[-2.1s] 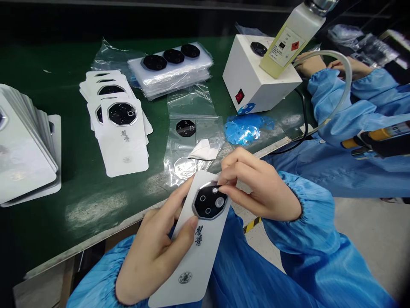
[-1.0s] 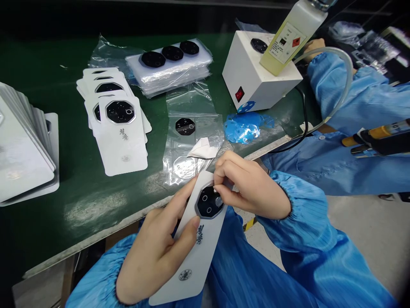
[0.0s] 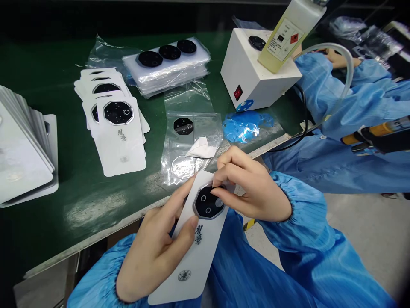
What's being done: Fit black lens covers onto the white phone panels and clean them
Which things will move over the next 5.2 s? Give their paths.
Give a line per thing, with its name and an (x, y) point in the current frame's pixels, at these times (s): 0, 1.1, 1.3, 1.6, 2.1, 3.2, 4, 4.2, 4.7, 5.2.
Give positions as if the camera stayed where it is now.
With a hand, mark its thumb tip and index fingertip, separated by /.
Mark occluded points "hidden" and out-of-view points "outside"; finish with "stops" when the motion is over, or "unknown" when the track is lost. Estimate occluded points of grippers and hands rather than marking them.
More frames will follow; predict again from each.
white phone panel with black lens cover: (193, 239) (195, 243) (195, 244) (196, 244) (197, 245) (147, 231) (152, 207) (151, 214) (139, 218) (139, 212)
small white cleaning cloth: (201, 149) (201, 149) (201, 149) (201, 149) (201, 149) (199, 149) (189, 153) (157, 199) (176, 205) (177, 202)
right hand: (216, 188)/(217, 190) (214, 181)/(222, 180) (219, 173)/(221, 172) (210, 193)/(214, 183) (207, 182)/(218, 179) (205, 135)/(206, 140) (187, 160)/(184, 163) (166, 200)/(151, 213) (164, 196)/(150, 207) (163, 191)/(152, 201)

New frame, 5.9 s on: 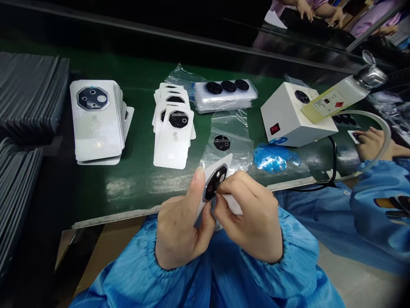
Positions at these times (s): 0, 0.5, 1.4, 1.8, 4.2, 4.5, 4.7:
white phone panel with black lens cover: (212, 198) (211, 234) (211, 214) hidden (217, 231) (216, 225) (219, 216)
small white cleaning cloth: (231, 203) (251, 240) (241, 220) (236, 215) hidden hidden (249, 233)
left hand: (206, 203)/(196, 169) (199, 211)/(177, 154) (204, 221)/(171, 174) unknown
right hand: (223, 192)/(218, 203) (254, 221)/(249, 231) (226, 201)/(224, 206) (222, 199)/(221, 205) unknown

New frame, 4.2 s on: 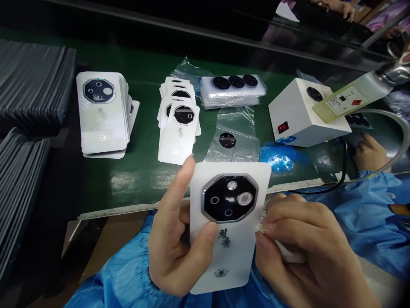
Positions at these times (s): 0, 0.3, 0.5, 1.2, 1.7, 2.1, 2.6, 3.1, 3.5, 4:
white phone panel with black lens cover: (226, 231) (225, 225) (227, 215) (227, 199) (228, 198) (228, 225) (227, 235) (226, 220) (225, 209) (225, 201)
small white cleaning cloth: hidden hidden (260, 235) (253, 221) (249, 216) (262, 227) (282, 244) (271, 236) (253, 223) (246, 217)
left hand: (211, 223)/(187, 161) (217, 221)/(194, 164) (214, 219)/(196, 172) (216, 215)/(218, 173) (220, 211)/(228, 172) (217, 220)/(205, 161) (215, 226)/(197, 162) (216, 219)/(195, 164) (215, 218)/(205, 173) (219, 211)/(221, 171)

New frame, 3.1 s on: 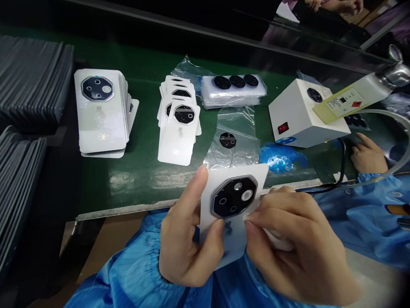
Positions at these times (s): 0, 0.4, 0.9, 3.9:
white phone panel with black lens cover: (229, 222) (228, 211) (227, 202) (239, 220)
small white cleaning cloth: (275, 239) (256, 225) (248, 218) (294, 227)
left hand: (218, 220)/(198, 165) (216, 219)/(209, 175) (220, 212)/(224, 173) (222, 218)/(213, 166)
right hand: (250, 216)/(251, 223) (234, 204)/(230, 211) (233, 201)/(227, 209) (268, 209)/(263, 211)

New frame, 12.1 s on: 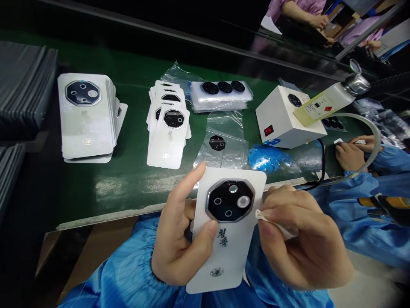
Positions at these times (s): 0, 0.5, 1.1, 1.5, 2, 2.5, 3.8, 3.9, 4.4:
white phone panel with black lens cover: (224, 234) (220, 211) (220, 205) (221, 221) (220, 225) (215, 212) (212, 205) stops
small white cleaning cloth: (279, 227) (243, 214) (236, 208) (259, 221) (261, 226) (246, 209) (244, 200) (243, 199) (235, 198)
left hand: (214, 217)/(204, 164) (215, 214)/(205, 166) (214, 210)/(212, 167) (215, 216)/(208, 162) (215, 215)/(203, 160) (212, 208)/(202, 160) (209, 199)/(203, 155) stops
right hand: (260, 215)/(262, 217) (228, 201)/(227, 204) (224, 196)/(220, 199) (242, 205)/(240, 208) (243, 211)/(242, 213) (231, 200)/(226, 199) (228, 195)/(225, 191) (228, 194)/(223, 193) (221, 188)/(220, 191)

